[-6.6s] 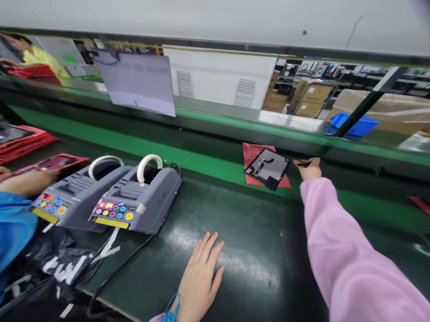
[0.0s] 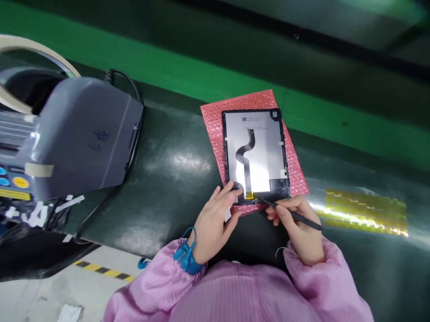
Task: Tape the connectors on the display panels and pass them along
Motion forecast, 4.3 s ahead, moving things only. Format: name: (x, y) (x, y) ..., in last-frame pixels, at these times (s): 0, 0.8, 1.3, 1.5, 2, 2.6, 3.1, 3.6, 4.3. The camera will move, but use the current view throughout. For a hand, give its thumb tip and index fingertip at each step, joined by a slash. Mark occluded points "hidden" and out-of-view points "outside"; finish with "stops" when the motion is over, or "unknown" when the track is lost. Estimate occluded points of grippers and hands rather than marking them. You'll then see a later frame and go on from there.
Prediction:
display panel with flex cable: (255, 156) (257, 151) (255, 150) (256, 152) (254, 152) (249, 153) (258, 144) (326, 21) hidden
red bubble wrap sleeve: (216, 134) (216, 132) (216, 132) (216, 132) (216, 132) (216, 132) (219, 118) (307, 87) hidden
black tweezers: (292, 215) (289, 211) (289, 212) (314, 211) (312, 185) (260, 145) (346, 126) hidden hidden
white tape strip: (228, 215) (232, 216) (251, 224) (253, 222) (262, 153) (227, 143) (242, 137) hidden hidden
left hand: (237, 211)/(240, 190) (237, 207)/(246, 186) (240, 210)/(253, 205) (239, 213)/(256, 208) (237, 218)/(267, 205) (235, 189)/(244, 178) (244, 189)/(247, 159) (308, 86)/(308, 77) unknown
right hand: (276, 206)/(280, 211) (270, 208)/(276, 208) (271, 207)/(276, 208) (297, 205)/(297, 202) (263, 184)/(296, 188) (231, 157)/(257, 151) (316, 121)/(340, 130) unknown

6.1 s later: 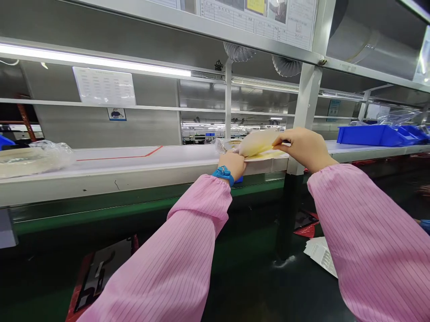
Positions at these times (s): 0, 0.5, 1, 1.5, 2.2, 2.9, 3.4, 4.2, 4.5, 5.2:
display panel with flex cable: (304, 219) (304, 219) (304, 219) (304, 219) (304, 219) (304, 219) (304, 219) (304, 219) (242, 243) (195, 248)
red bubble wrap sleeve: (306, 231) (306, 231) (306, 231) (306, 231) (306, 231) (306, 231) (306, 231) (306, 231) (250, 256) (201, 247)
black tweezers: hidden hidden hidden hidden hidden outside outside (211, 304) (261, 233) hidden
white tape strip: hidden hidden hidden hidden hidden hidden hidden outside outside (155, 299)
full sheet of yellow tapes: (262, 146) (294, 213) (338, 306) (289, 280) (287, 286) (271, 313) stops
stack of white backing sheets: (259, 143) (260, 151) (261, 159) (261, 159) (261, 159) (261, 159) hidden hidden hidden hidden

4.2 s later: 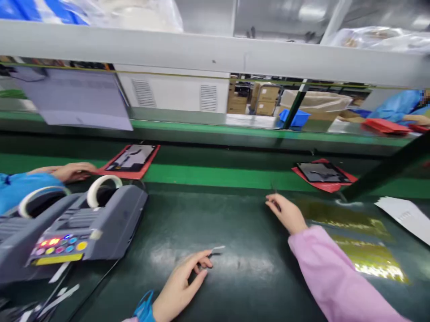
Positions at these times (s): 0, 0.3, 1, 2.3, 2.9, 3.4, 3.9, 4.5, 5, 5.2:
display panel with flex cable: (321, 173) (316, 172) (280, 166) (273, 208) (224, 237) (219, 249) (232, 247) (224, 246) (227, 245) (227, 245)
red bubble wrap sleeve: (326, 185) (314, 184) (273, 166) (235, 233) (193, 233) (183, 242) (197, 237) (197, 231) stops
black tweezers: (275, 199) (329, 167) hidden (303, 211) (316, 258) (272, 249) (295, 243) (317, 249) (295, 260) (296, 266)
white tape strip: (218, 249) (227, 204) (233, 181) (201, 190) (178, 203) (168, 213) (184, 209) (184, 215) (225, 253) (232, 271)
clear sheet partly covered with yellow tapes: (356, 259) (356, 259) (356, 259) (356, 259) (331, 253) (288, 240) (282, 240) stops
left hand: (203, 268)/(207, 253) (225, 224)/(227, 213) (253, 203)/(234, 189) (227, 221)/(201, 198) (207, 230)/(178, 209) (197, 241)/(169, 218) (210, 238)/(183, 215) (209, 249)/(185, 219) (227, 286)/(221, 249) (226, 289)/(226, 254)
right hand: (270, 202)/(267, 203) (312, 181)/(315, 177) (279, 174)/(282, 168) (289, 209)/(305, 214) (293, 261)/(305, 263) (252, 261)/(261, 262) (276, 250)/(285, 251) (303, 242)/(298, 234) (290, 256)/(284, 255) (281, 261)/(285, 261)

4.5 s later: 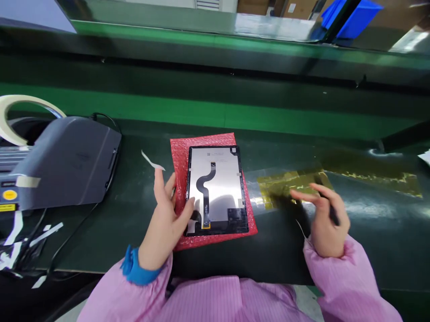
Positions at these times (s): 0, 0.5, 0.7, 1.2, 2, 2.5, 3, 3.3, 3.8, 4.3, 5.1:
black tweezers: (329, 206) (296, 213) (293, 218) (292, 217) (259, 240) (253, 240) (251, 240) (252, 241) (262, 235) (258, 196) (215, 177)
white tape strip: (152, 161) (212, 207) (220, 229) (214, 226) (217, 222) (217, 217) (215, 219) (227, 237) (242, 250) (241, 202) (209, 190)
small yellow tape piece: hidden (260, 200) (260, 200) (259, 199) (213, 226) (210, 224) (211, 223) (212, 221) (185, 113) stops
left hand: (193, 199)/(159, 166) (214, 230)/(209, 199) (212, 234)/(213, 206) (211, 233)/(211, 205) (209, 241)/(210, 217) (207, 238)/(210, 218) (207, 239)/(203, 214) (208, 242)/(213, 225) (210, 266)/(224, 248) (215, 224)/(217, 206) (213, 220)/(215, 205)
right hand: (313, 197)/(305, 187) (290, 209)/(282, 206) (277, 212)/(282, 211) (275, 210)/(280, 212) (245, 234)/(250, 241) (238, 234)/(242, 241) (236, 235)/(240, 241) (236, 235)/(240, 241) (248, 248)/(251, 242) (229, 204)/(256, 205) (193, 188)/(217, 184)

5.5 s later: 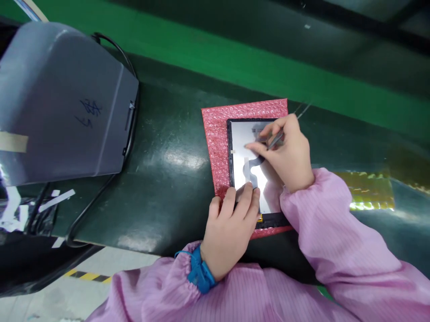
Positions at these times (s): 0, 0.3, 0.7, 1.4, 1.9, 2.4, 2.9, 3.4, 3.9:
display panel with flex cable: (259, 173) (264, 176) (299, 104) (299, 15) stops
red bubble wrap sleeve: (217, 152) (217, 153) (231, 128) (255, 6) stops
black tweezers: (282, 132) (312, 137) (378, 76) (385, 89) outside (377, 216) (361, 230) (362, 231) (366, 231)
white tape strip: (247, 167) (247, 171) (265, 129) (283, 6) stops
left hand: (254, 212)/(257, 192) (258, 216)/(258, 192) (257, 217)/(253, 186) (260, 219)/(258, 193) (273, 228)/(282, 206) (271, 224)/(280, 205) stops
right hand: (250, 145)/(277, 138) (283, 139)/(310, 135) (327, 79)/(364, 82) (384, 65)/(355, 89) outside (363, 206)/(347, 202) (341, 215)/(340, 221) (341, 216)/(338, 222) (342, 216)/(342, 223)

